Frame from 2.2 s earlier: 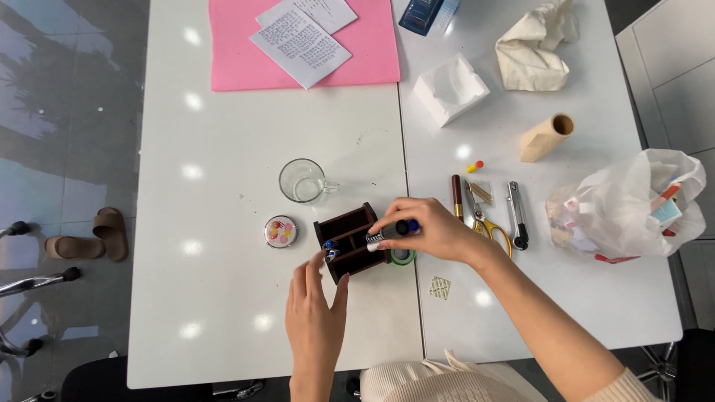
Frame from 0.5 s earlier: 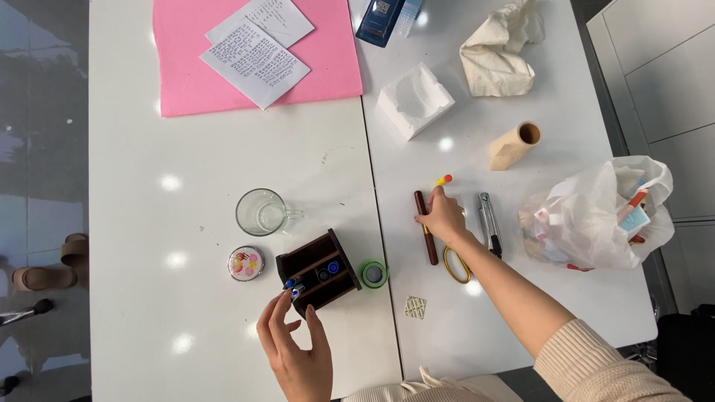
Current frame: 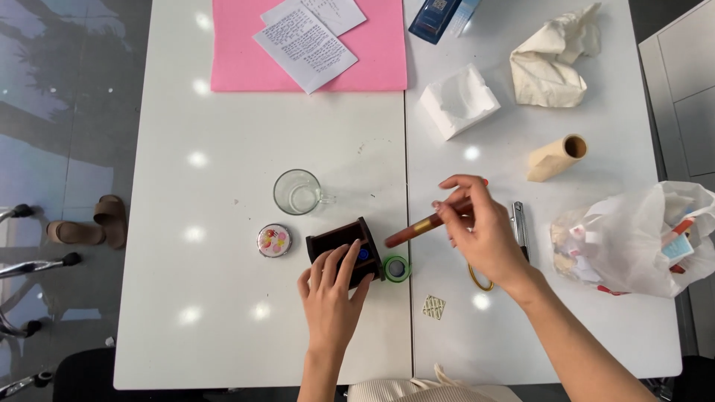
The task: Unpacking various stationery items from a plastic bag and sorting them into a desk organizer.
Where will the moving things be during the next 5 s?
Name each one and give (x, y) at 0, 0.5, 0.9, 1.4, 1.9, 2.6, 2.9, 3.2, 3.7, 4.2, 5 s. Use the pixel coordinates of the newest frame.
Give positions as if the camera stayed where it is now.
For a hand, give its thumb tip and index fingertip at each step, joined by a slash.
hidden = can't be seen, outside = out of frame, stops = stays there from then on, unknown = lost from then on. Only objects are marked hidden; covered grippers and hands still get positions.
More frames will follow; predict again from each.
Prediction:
pair of black and blue markers: (361, 255) (359, 275) (345, 281) (355, 279) stops
brown tube with gold band: (430, 222) (358, 251) (365, 260) (336, 255) (345, 258) stops
silver and black utility knife: (520, 229) (520, 229) (520, 229) (520, 229) (520, 229) (518, 230) (476, 243) (410, 231) (342, 227) (323, 234) (334, 233)
left hand: (367, 271)/(357, 246) (369, 275)/(362, 266) (359, 280)/(351, 258) (370, 280)/(343, 268) (353, 257)/(301, 231) (330, 282)/(298, 265) (331, 289)/(295, 263) (341, 288)/(304, 270) (348, 285)/(308, 275) (304, 259)/(299, 230) (296, 275)/(286, 250)
right hand: (440, 210)/(441, 192) (376, 248)/(368, 242) (380, 256)/(372, 253) (338, 255)/(332, 248) (429, 260)/(427, 234) (518, 248)/(532, 250) (488, 256)/(489, 237) (420, 239)/(416, 220) (352, 235)/(333, 228) (337, 241)/(319, 233) (386, 301)/(385, 281)

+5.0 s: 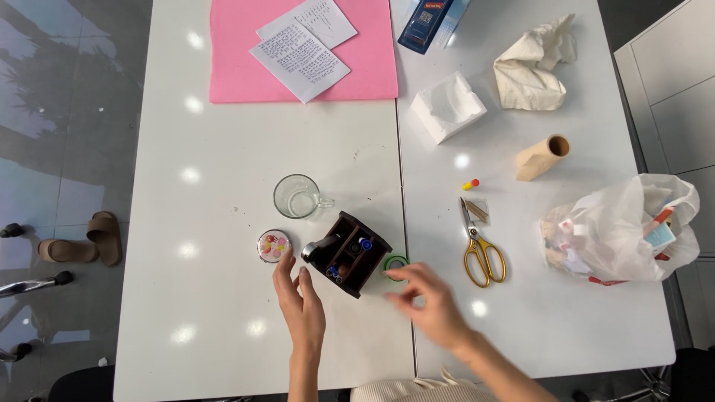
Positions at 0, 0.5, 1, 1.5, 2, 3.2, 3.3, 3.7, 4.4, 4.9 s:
dark wooden desk organizer: (349, 254) (349, 254) (369, 242) stops
yellow glue stick with red cap: (470, 184) (470, 184) (470, 184) (470, 184) (470, 184) (470, 184) (469, 183) (461, 179) (362, 211) (367, 220)
left hand: (301, 272)/(291, 248) (339, 290)/(291, 269) (363, 288)/(327, 237) (366, 290)/(303, 269) (362, 319)/(310, 298) (326, 241)/(324, 214) (324, 242)/(324, 215) (333, 238)/(326, 212) (329, 236)/(323, 213) (315, 259)/(289, 245)
right hand: (389, 294)/(387, 274) (411, 294)/(407, 285) (500, 322)/(497, 310) (498, 315)/(495, 304) (484, 224)/(500, 216) (386, 205)/(372, 198) (434, 185)/(422, 168) (463, 182)/(460, 176) (368, 220)/(372, 212) (401, 269)/(413, 258)

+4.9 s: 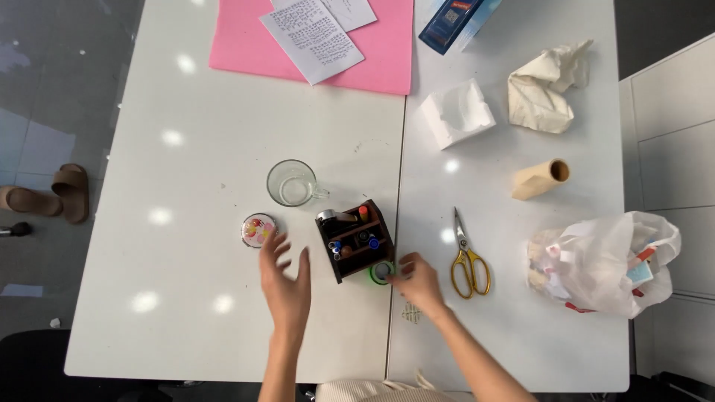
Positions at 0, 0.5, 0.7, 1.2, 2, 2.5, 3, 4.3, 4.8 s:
green tape roll: (383, 271) (374, 295) (366, 274) (365, 270) (346, 258) stops
small patterned square packet: (411, 313) (411, 313) (411, 313) hidden hidden (414, 319) (357, 266) hidden hidden
gold-handled scissors: (465, 252) (465, 252) (465, 252) (465, 252) (465, 252) (465, 252) (465, 252) (470, 256) (494, 262)
left hand: (310, 255)/(284, 237) (380, 314)/(368, 292) (362, 295)/(357, 275) (358, 280)/(359, 274) (341, 289)/(341, 271) (360, 265)/(316, 247) (357, 271)/(319, 257) (356, 276)/(311, 263) (325, 255)/(302, 235)
right hand: (393, 275)/(406, 265) (383, 298)/(383, 289) (366, 287)/(365, 280) (379, 281)/(377, 262) (374, 287)/(375, 269) (407, 328)/(416, 311) (366, 272)/(363, 272) (447, 280)/(487, 268) (495, 280)/(504, 275)

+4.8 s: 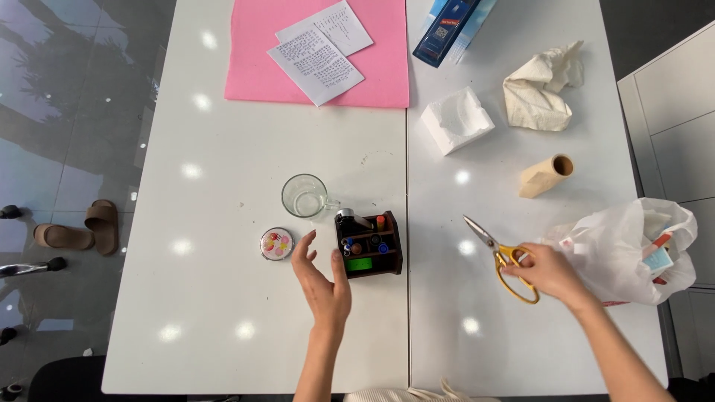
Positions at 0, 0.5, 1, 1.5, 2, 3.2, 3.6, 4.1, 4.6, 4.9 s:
yellow glue stick with red cap: (380, 221) (383, 217) (382, 212) (379, 204) (371, 268) (379, 262) stops
gold-handled scissors: (503, 256) (458, 197) (482, 198) (486, 193) (378, 189) (425, 180) (511, 227) (536, 251) (529, 263) (528, 269)
left hand: (336, 251)/(313, 234) (381, 210)/(386, 206) (379, 209)/(393, 209) (362, 211)/(364, 218) (368, 277)/(367, 271) (369, 198)/(372, 205) (373, 221)/(377, 216) (382, 199)/(386, 203) (356, 279)/(366, 278) (378, 269)/(379, 275)
right hand: (503, 270)/(512, 265) (483, 205)/(468, 197) (489, 202)/(479, 206) (487, 198)/(490, 198) (385, 191)/(379, 191) (430, 182)/(433, 184) (527, 235)/(522, 226) (565, 254)/(557, 251) (555, 267)/(549, 277) (554, 274)/(545, 274)

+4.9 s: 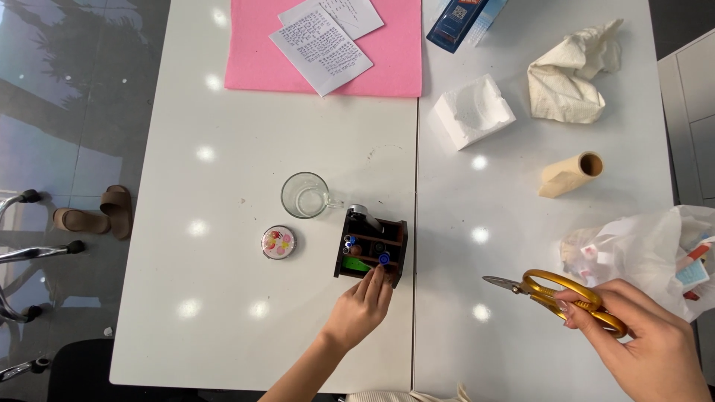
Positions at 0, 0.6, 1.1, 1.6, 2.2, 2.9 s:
dark wooden desk organizer: (371, 249) (371, 249) (370, 249) (370, 250) (370, 250) (405, 213)
gold-handled scissors: (545, 296) (443, 223) (357, 227) (363, 231) stops
left hand: (380, 281)/(381, 287) (382, 280)/(371, 270) (395, 278)/(325, 259) (390, 279)/(322, 254) (385, 287)/(328, 255) (387, 243)/(368, 212)
right hand: (575, 306)/(564, 305) (449, 238)/(446, 222) (355, 233)/(351, 231) (369, 243)/(349, 223) (403, 236)/(397, 199) (437, 208)/(432, 198)

